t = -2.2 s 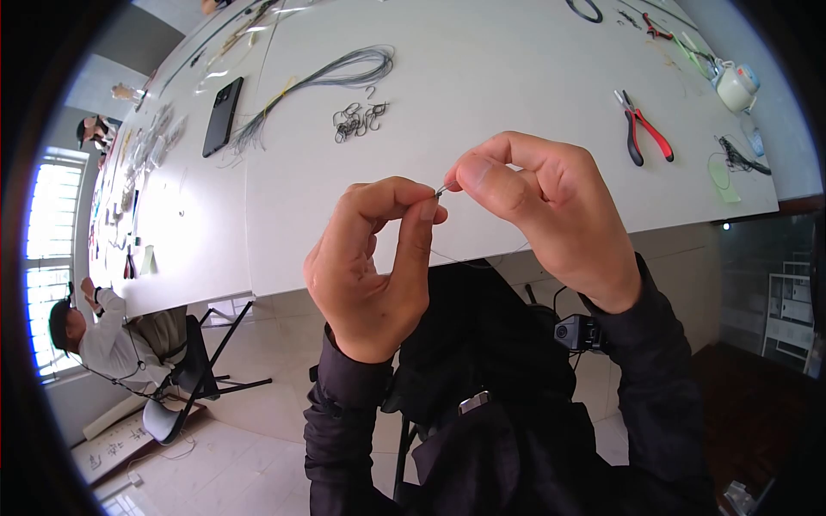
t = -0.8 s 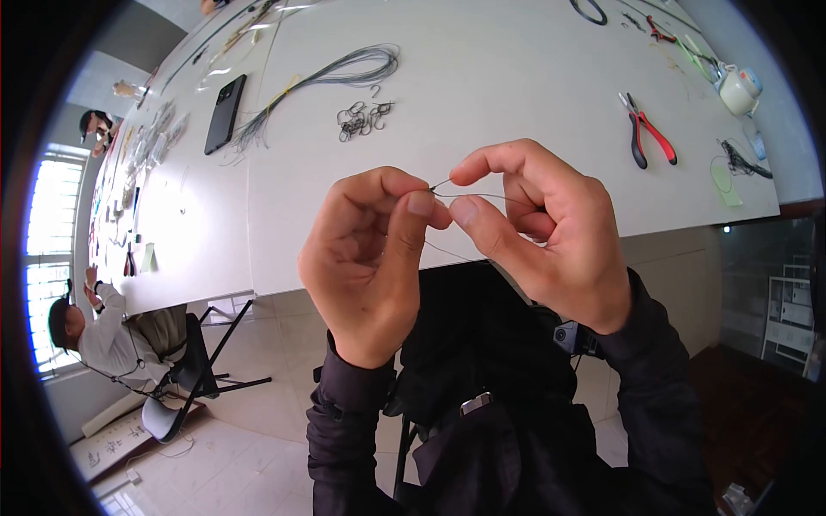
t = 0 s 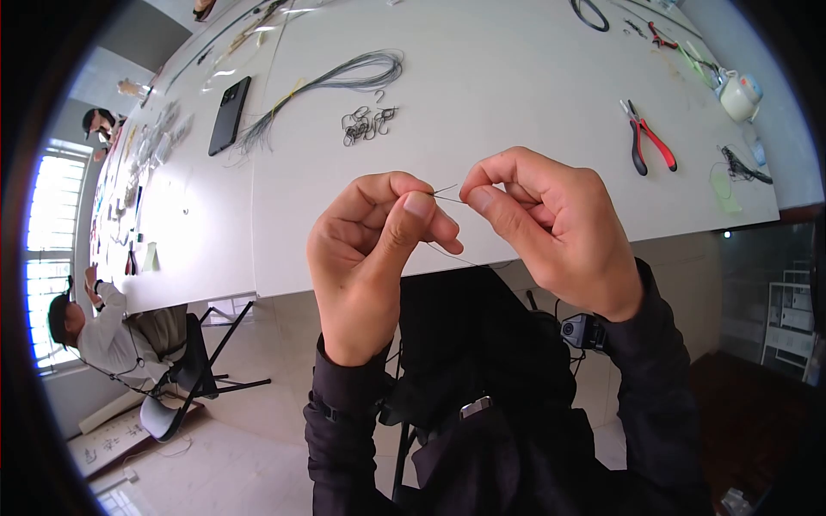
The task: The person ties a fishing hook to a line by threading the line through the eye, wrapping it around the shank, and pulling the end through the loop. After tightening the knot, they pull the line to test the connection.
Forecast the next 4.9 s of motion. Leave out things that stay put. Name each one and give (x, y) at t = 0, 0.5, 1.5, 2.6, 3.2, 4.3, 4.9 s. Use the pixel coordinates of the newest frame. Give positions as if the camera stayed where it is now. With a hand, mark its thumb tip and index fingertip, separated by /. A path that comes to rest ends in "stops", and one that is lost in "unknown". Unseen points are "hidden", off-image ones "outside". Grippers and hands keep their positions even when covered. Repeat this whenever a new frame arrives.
small metal fishing hook: (434, 193) (449, 211) (459, 209) (450, 199) (450, 194) (443, 185) (436, 179)
thin gray fishing line: (465, 261) (454, 267) (460, 266) (515, 255) (479, 271) (491, 261) (447, 267)
left hand: (419, 197)/(426, 194) (431, 206)/(441, 201) (452, 221)/(444, 201) (435, 201)/(440, 204) (419, 187)/(442, 198) (425, 183)/(441, 191) (415, 184)/(432, 182)
right hand: (477, 199)/(476, 196) (480, 190)/(485, 189) (476, 200)/(464, 208) (480, 174)/(478, 181) (463, 181)/(448, 196) (460, 191)/(463, 188) (459, 191)/(453, 193)

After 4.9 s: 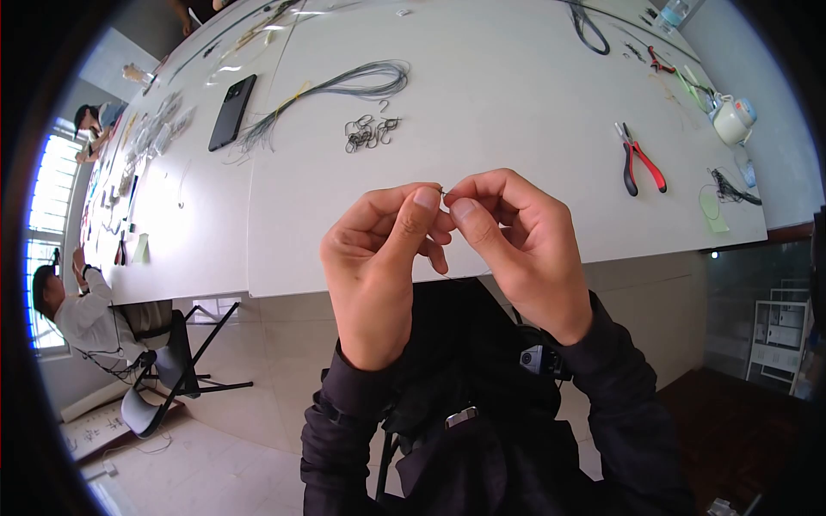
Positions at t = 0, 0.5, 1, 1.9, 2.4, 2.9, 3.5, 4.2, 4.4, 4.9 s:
small metal fishing hook: (441, 191) (441, 185) (439, 181) (440, 183) (436, 186) (461, 204) (471, 204) (456, 200) (456, 201) (441, 194)
thin gray fishing line: (447, 275) (447, 275) (446, 273) (451, 274) (454, 274) (512, 267) (502, 280) (505, 268) (502, 272) (485, 282)
left hand: (422, 194)/(437, 193) (426, 193)/(437, 189) (423, 187)/(429, 183) (419, 186)/(437, 183) (426, 192)/(425, 191) (451, 208)/(445, 201) (457, 206)/(454, 198) (445, 203)/(440, 193) (445, 200)/(442, 195) (424, 195)/(433, 189)
right hand: (462, 203)/(455, 205) (461, 197)/(451, 199) (457, 206)/(448, 205) (454, 187)/(456, 195) (457, 216)/(457, 206) (473, 189)/(467, 198) (487, 184)/(480, 222) (475, 201)/(471, 207) (476, 198)/(470, 207) (465, 213)/(458, 220)

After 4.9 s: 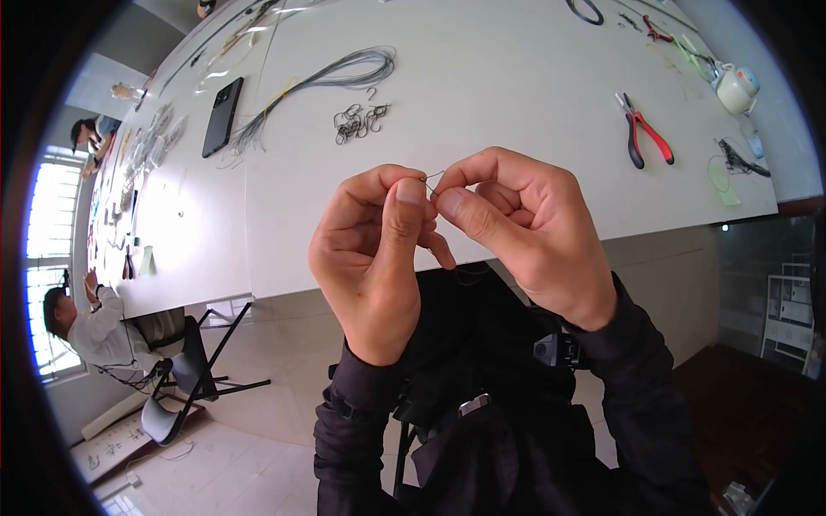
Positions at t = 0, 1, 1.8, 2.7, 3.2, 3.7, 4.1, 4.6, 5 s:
small metal fishing hook: (425, 179) (432, 181) (411, 174) (403, 171) (411, 168) (424, 175) stops
thin gray fishing line: (480, 271) (488, 277) (474, 271) (443, 255) (428, 235) (472, 253) (475, 260) (482, 268) (482, 271)
left hand: (405, 182)/(417, 174) (415, 179)/(427, 182) (392, 177)/(406, 172) (386, 183)/(396, 167) (392, 176)/(397, 167) (407, 184)/(407, 170) (415, 185)/(415, 171) (416, 183)/(418, 176) (402, 174)/(414, 170)
right hand: (453, 198)/(447, 206) (454, 182)/(454, 190) (448, 205)/(452, 201) (443, 214)/(439, 202) (438, 217)/(438, 207) (466, 174)/(458, 168) (451, 168)/(446, 181) (447, 172)/(446, 186) (456, 160)/(444, 182)

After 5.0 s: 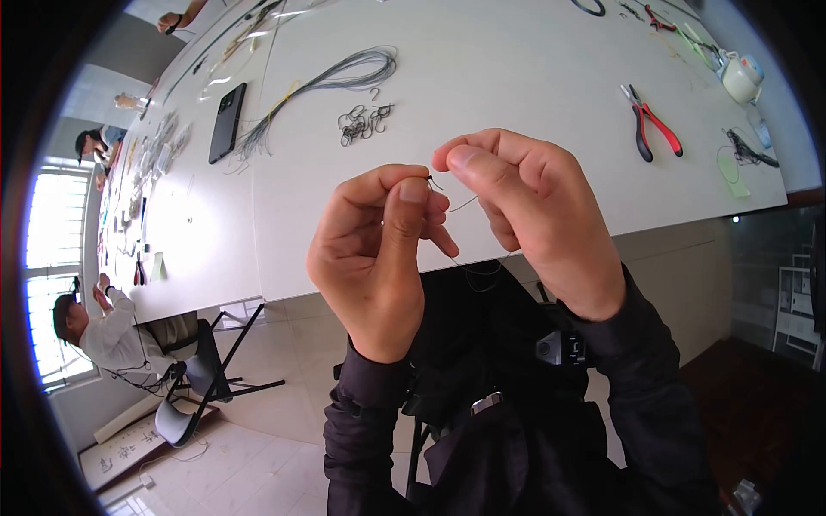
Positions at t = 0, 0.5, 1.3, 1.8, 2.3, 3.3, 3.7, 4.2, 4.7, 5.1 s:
small metal fishing hook: (429, 178) (446, 179) (455, 186) (452, 193) (433, 186) (437, 190) (441, 194) (414, 181) (426, 188) (469, 213)
thin gray fishing line: (488, 272) (490, 273) (490, 262) (481, 265) (482, 271) (477, 267) (478, 268) (451, 274) (450, 276) (500, 255)
left hand: (403, 177)/(416, 172) (428, 184)/(434, 174) (444, 186)/(443, 189) (443, 203)/(437, 203) (425, 196)/(419, 195) (427, 200)/(416, 200) (424, 204)/(417, 202) (404, 192)/(398, 190) (411, 204)/(410, 198) (446, 222)/(453, 219)
right hand: (457, 161)/(447, 183) (461, 171)/(440, 192) (464, 183)/(463, 202) (468, 185)/(466, 208) (460, 213)/(461, 214) (456, 196)/(457, 192) (458, 199)/(459, 201) (454, 226)/(449, 212) (450, 221)/(444, 208) (451, 191)/(450, 192)

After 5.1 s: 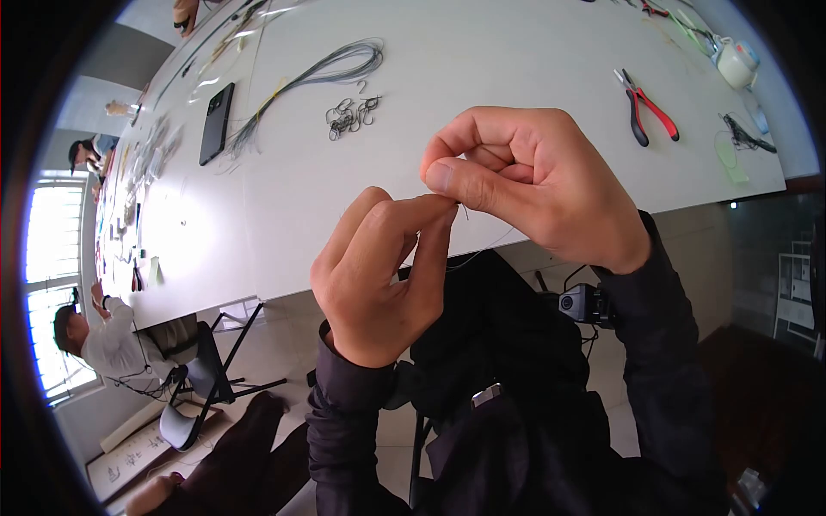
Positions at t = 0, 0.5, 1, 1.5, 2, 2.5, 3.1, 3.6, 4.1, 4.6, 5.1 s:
small metal fishing hook: (457, 203) (461, 198) (440, 183) (425, 172) (431, 191) (461, 194) (462, 184) (464, 183) (453, 175) (455, 172) (443, 170)
thin gray fishing line: (490, 245) (505, 252) (492, 256) (478, 261) (479, 257) (503, 243) (512, 251) (516, 248) (511, 251) (511, 250) (506, 254)
left hand: (434, 212)/(440, 209) (441, 209)/(441, 206) (426, 198)/(418, 203) (415, 192)/(405, 196) (423, 202)/(422, 203) (442, 200)/(436, 208) (438, 191)/(438, 184) (443, 189)/(441, 174) (438, 186)/(426, 176) (443, 182)/(427, 174) (428, 176)/(415, 165)
right hand: (436, 179)/(437, 181) (447, 171)/(442, 191) (464, 195)/(457, 197) (462, 193)/(452, 176) (453, 196)/(452, 186) (447, 172)/(442, 172) (461, 156)/(474, 202) (463, 157)/(468, 198) (471, 164)/(455, 188) (473, 153)/(458, 184) (463, 156)/(437, 182)

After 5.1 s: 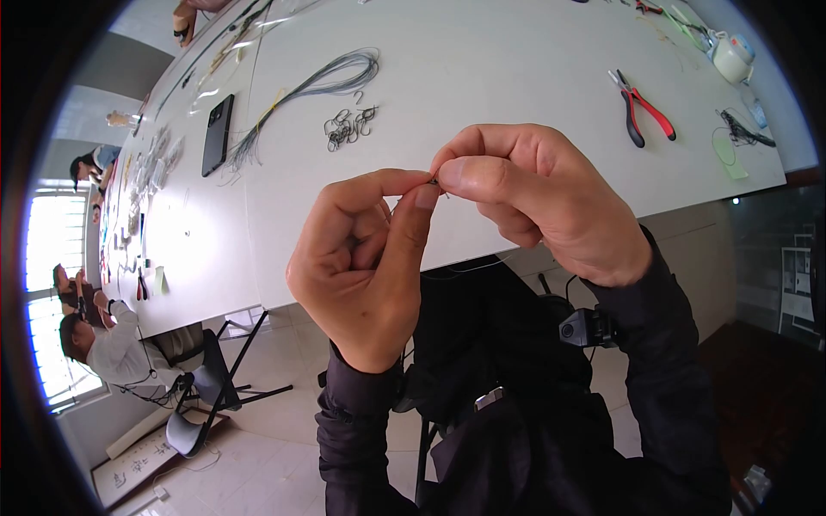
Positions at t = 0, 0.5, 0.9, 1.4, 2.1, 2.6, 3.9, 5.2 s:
small metal fishing hook: (434, 182) (448, 185) (420, 175) (429, 180) (427, 174) (423, 165) (413, 158) (446, 170)
thin gray fishing line: (497, 263) (502, 260) (495, 263) (491, 269) (492, 276) (493, 274) (478, 266) (481, 275)
left hand: (420, 188)/(407, 178) (440, 196)/(423, 185) (412, 181)/(397, 176) (422, 190)/(409, 189) (411, 176)/(405, 183) (409, 170)/(411, 174) (396, 158)/(396, 157) (427, 187)/(419, 183)
right hand: (451, 169)/(428, 194) (461, 163)/(449, 198) (451, 168)/(440, 194) (445, 177)/(439, 194) (441, 163)/(497, 197) (453, 150)/(484, 195) (445, 172)/(440, 174) (496, 208)/(477, 196)

